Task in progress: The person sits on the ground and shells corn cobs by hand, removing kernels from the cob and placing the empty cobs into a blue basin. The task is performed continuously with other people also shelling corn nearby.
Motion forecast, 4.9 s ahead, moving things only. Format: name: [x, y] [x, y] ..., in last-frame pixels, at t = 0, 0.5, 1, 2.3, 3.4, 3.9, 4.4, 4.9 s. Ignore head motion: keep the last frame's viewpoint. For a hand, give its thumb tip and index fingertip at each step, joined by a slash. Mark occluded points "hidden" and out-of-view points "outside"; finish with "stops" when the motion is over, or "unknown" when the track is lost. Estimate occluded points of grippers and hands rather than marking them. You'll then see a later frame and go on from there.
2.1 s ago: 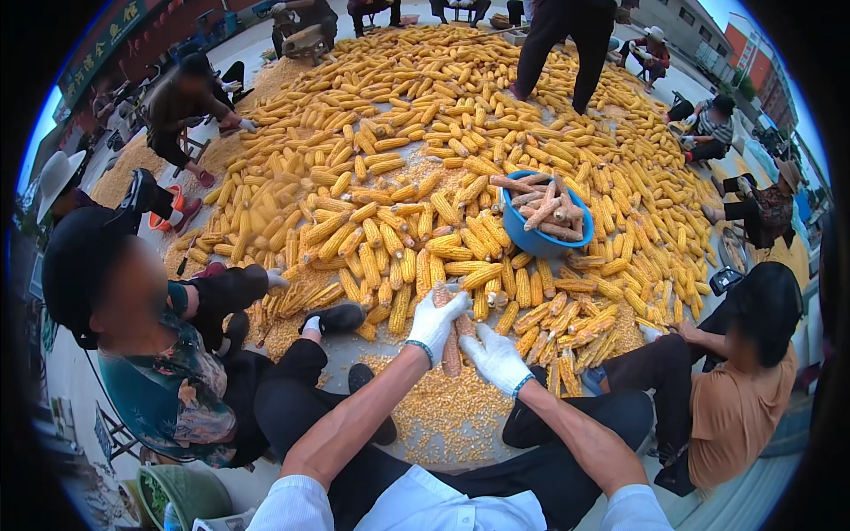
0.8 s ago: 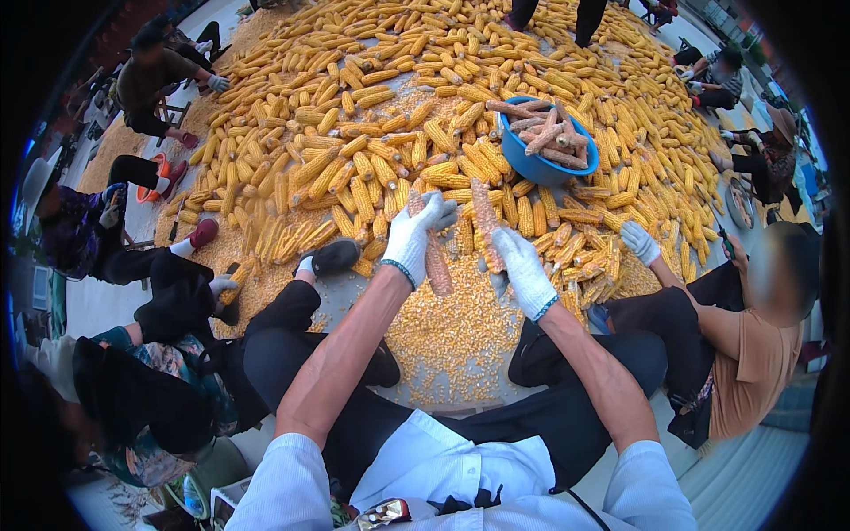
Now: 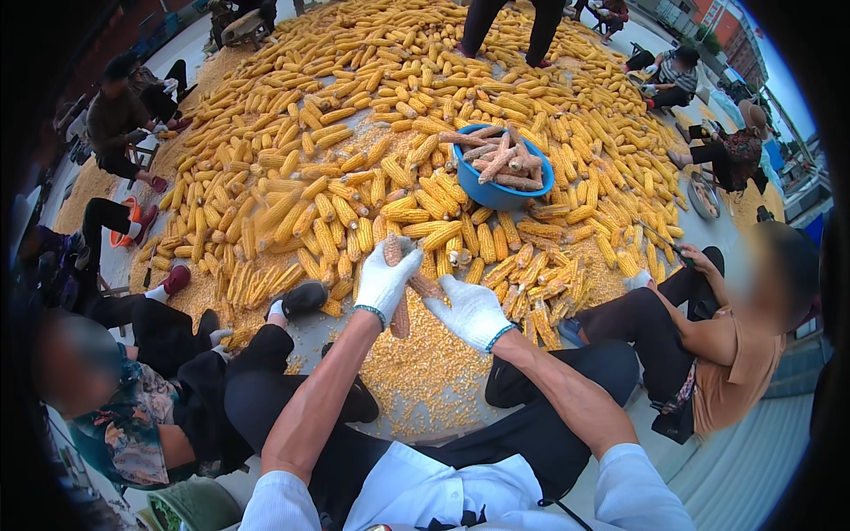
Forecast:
left hand: [419, 251]/[408, 246] [415, 254]/[404, 256] [421, 253]/[412, 250] [433, 261]/[418, 256] [414, 250]/[408, 248] [413, 243]/[406, 238] [415, 237]/[416, 233] [407, 244]/[401, 237]
right hand: [428, 302]/[449, 291] [424, 305]/[443, 276] [440, 281]/[431, 291] [441, 292]/[452, 284] [426, 303]/[435, 287] [437, 283]/[426, 310] [425, 292]/[433, 268] [427, 283]/[422, 297]

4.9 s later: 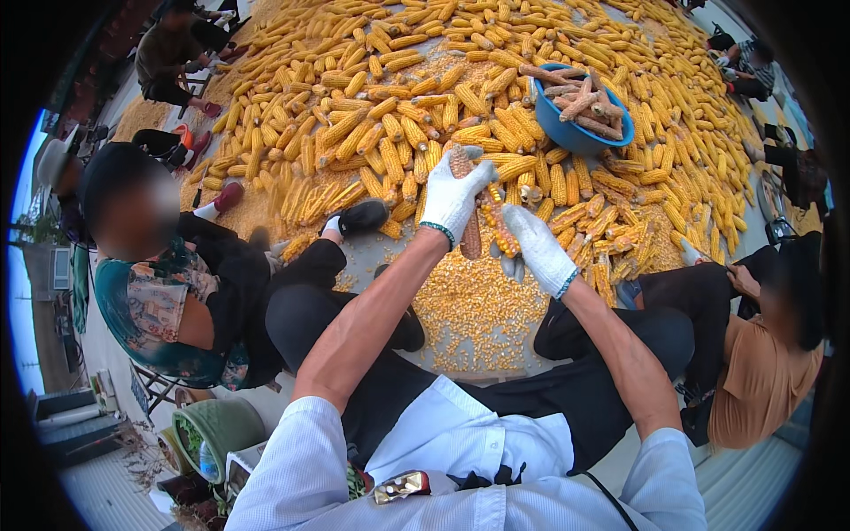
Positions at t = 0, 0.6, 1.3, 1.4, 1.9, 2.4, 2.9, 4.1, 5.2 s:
bare reddish corn cob: [466, 207] [481, 228] [469, 215] [470, 215] [467, 210] [468, 217] [473, 215] [471, 232] [476, 211]
partly shelled corn cob: [497, 219] [504, 226] [503, 215] [503, 216] [501, 206] [497, 225] [499, 225] [537, 186] [504, 211]
left hand: [488, 164]/[481, 158] [499, 180]/[488, 176] [489, 164]/[482, 159] [494, 171]/[486, 163] [480, 156]/[483, 151] [492, 166]/[492, 170] [499, 167]/[492, 163] [483, 169]/[489, 193] [494, 157]/[495, 165]
right hand: [506, 208]/[496, 223] [495, 228]/[506, 211] [512, 199]/[497, 221] [511, 202]/[503, 214] [501, 211]/[504, 221] [498, 215]/[493, 221] [500, 220]/[502, 230] [529, 186]/[531, 187] [505, 223]/[521, 215]

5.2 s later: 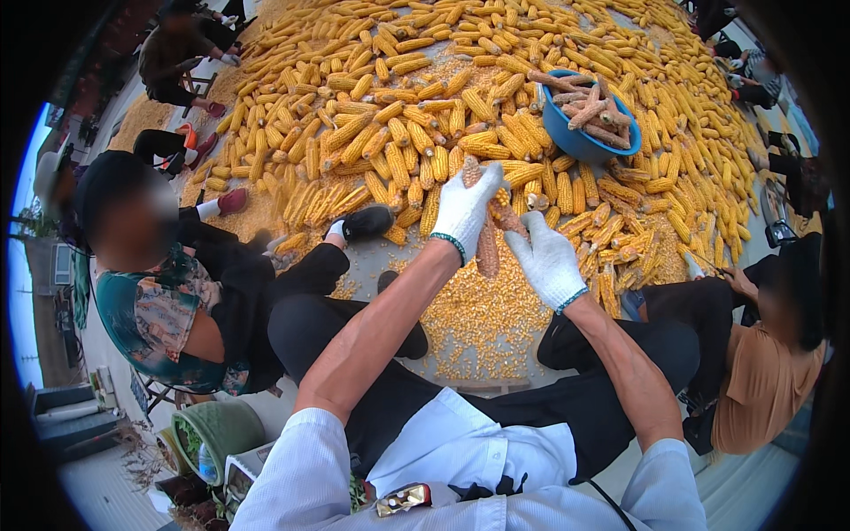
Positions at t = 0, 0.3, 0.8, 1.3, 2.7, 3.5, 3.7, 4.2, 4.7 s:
left hand: [499, 167]/[500, 176] [505, 186]/[501, 192] [497, 172]/[494, 189] [502, 180]/[496, 196] [484, 156]/[495, 169] [483, 162]/[496, 176] [508, 181]/[510, 192] [496, 176]/[502, 187] [510, 203]/[502, 212]
right hand: [509, 235]/[525, 226] [508, 241]/[526, 231] [519, 233]/[523, 244] [511, 241]/[526, 247] [510, 231]/[510, 246] [509, 235]/[514, 246] [507, 244]/[518, 246] [509, 245]/[522, 247] [508, 245]/[515, 262]

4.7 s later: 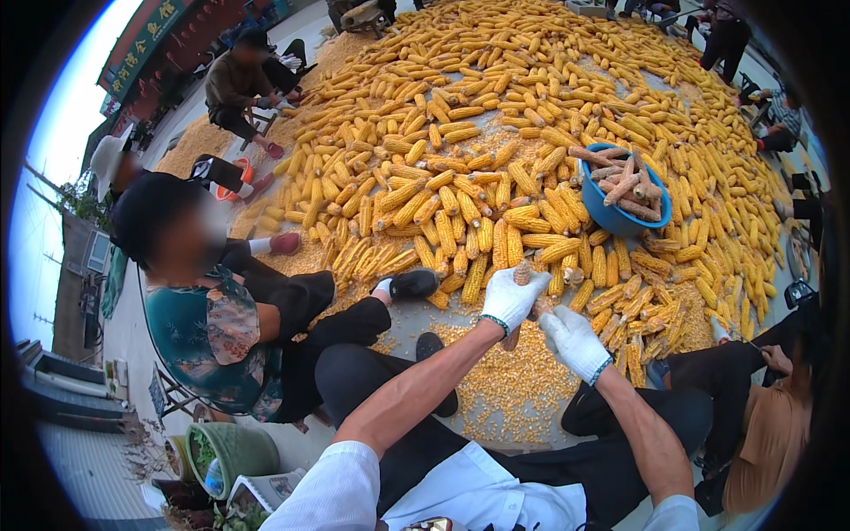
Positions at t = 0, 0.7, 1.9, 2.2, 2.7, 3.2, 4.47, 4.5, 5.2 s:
bare reddish corn cob: [515, 309] [525, 316] [507, 288] [508, 290] [516, 305] [510, 302] [502, 307] [502, 307] [502, 320]
partly shelled corn cob: [545, 311] [551, 305] [549, 293] [550, 288] [548, 305] [545, 303] [539, 310] [539, 310] [545, 322]
left hand: [547, 277]/[539, 286] [558, 288]/[543, 277] [534, 246]/[540, 242] [522, 232]/[540, 238] [532, 252]/[540, 267] [529, 252]/[532, 272] [527, 253]/[525, 280] [525, 251]/[525, 279] [544, 293]/[532, 301]
right hand: [543, 317]/[548, 332] [545, 316]/[560, 318] [558, 299]/[543, 315] [554, 303]/[549, 316] [547, 317]/[561, 307] [551, 304]/[547, 320] [541, 326]/[559, 318] [541, 326]/[559, 318] [541, 334]/[560, 326]

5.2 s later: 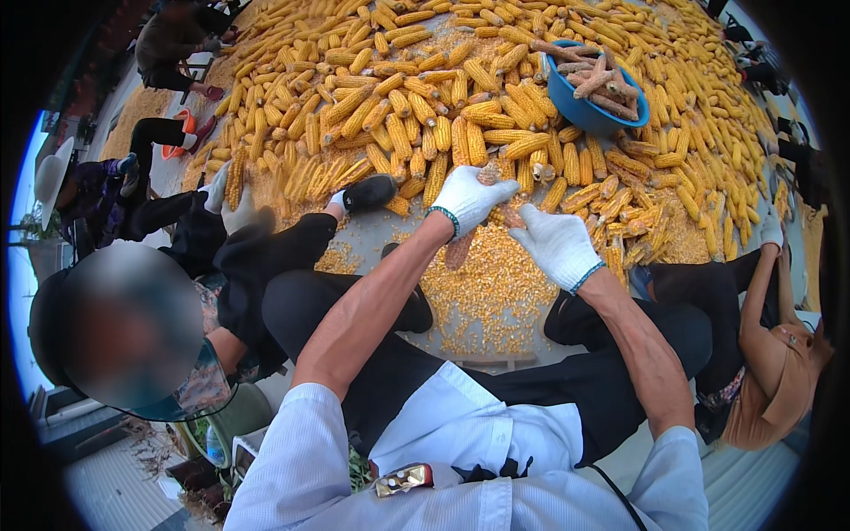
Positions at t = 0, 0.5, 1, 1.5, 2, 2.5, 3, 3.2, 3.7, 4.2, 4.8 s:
bare reddish corn cob: [469, 220] [471, 203] [484, 211] [478, 214] [488, 214] [482, 214] [481, 216] [478, 212] [491, 218] stops
left hand: [513, 188]/[501, 198] [480, 137]/[495, 156] [475, 142]/[486, 155] [486, 155]/[488, 164] [495, 148]/[500, 161] [494, 149]/[498, 159] [498, 159]/[496, 166] [494, 153]/[494, 161] [491, 150]/[498, 162] [493, 154]/[497, 163] [500, 150]/[501, 162]
right hand: [514, 234]/[535, 225] [522, 212]/[527, 221] [510, 212]/[522, 224] [508, 218]/[521, 217] [509, 222]/[515, 215] [510, 220]/[516, 212] [510, 223]/[510, 234] [512, 216]/[513, 231] [507, 230]/[521, 217] [510, 230]/[524, 219] [510, 227]/[515, 229]

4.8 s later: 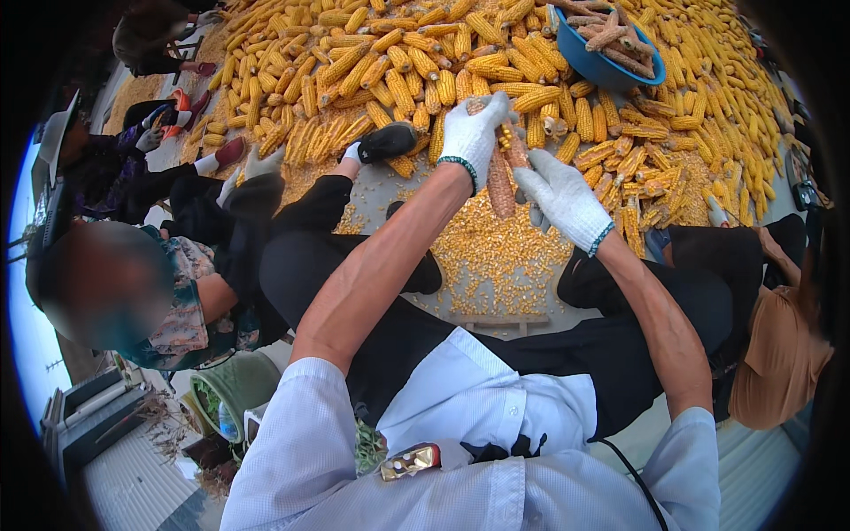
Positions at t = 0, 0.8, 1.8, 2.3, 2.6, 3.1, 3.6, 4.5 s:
bare reddish corn cob: [493, 163] [490, 174] [487, 171] [487, 170] [481, 156] [481, 149] [479, 154] [475, 157]
partly shelled corn cob: [518, 159] [523, 173] [528, 157] [523, 157] [532, 125] [553, 113] [582, 97] [589, 29]
left hand: [502, 93]/[504, 107] [504, 109]/[501, 114] [491, 95]/[503, 115] [511, 108]/[502, 116] [489, 85]/[495, 101] [512, 95]/[502, 96] [509, 101]/[507, 99] [503, 105]/[502, 105]
right hand: [516, 172]/[522, 177] [517, 190]/[523, 177] [521, 178]/[528, 169] [518, 175]/[525, 185] [539, 147]/[521, 163] [552, 134]/[537, 156] [582, 118]/[562, 124] [586, 9]/[595, 16]

